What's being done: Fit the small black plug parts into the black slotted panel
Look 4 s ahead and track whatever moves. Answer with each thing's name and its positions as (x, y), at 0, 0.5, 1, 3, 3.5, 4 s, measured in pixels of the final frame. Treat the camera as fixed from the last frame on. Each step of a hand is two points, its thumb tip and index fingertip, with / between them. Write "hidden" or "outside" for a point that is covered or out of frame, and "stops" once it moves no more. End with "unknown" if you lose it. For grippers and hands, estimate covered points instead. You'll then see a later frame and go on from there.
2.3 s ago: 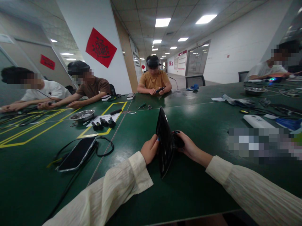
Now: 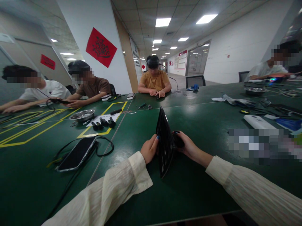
black slotted panel: (165, 142) (165, 142) (165, 142) (161, 143) (158, 151) (163, 152)
small black plug block: (178, 140) (178, 140) (178, 140) (174, 139) (175, 135) (176, 134)
right hand: (176, 133)/(172, 134) (176, 134)/(172, 134) (176, 133)/(172, 134) (177, 134)/(173, 130) (169, 143)/(173, 126) (171, 140)/(174, 126)

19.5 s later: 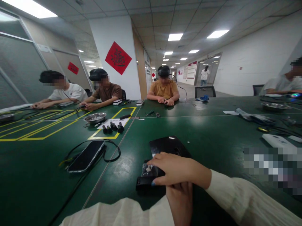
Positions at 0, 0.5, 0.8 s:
black slotted panel: (170, 149) (170, 149) (170, 164)
left hand: (185, 185)/(186, 176) (184, 188)/(188, 178) (188, 188)/(192, 179)
right hand: (154, 185)/(147, 167) (149, 194)/(142, 166) (163, 148)/(159, 140)

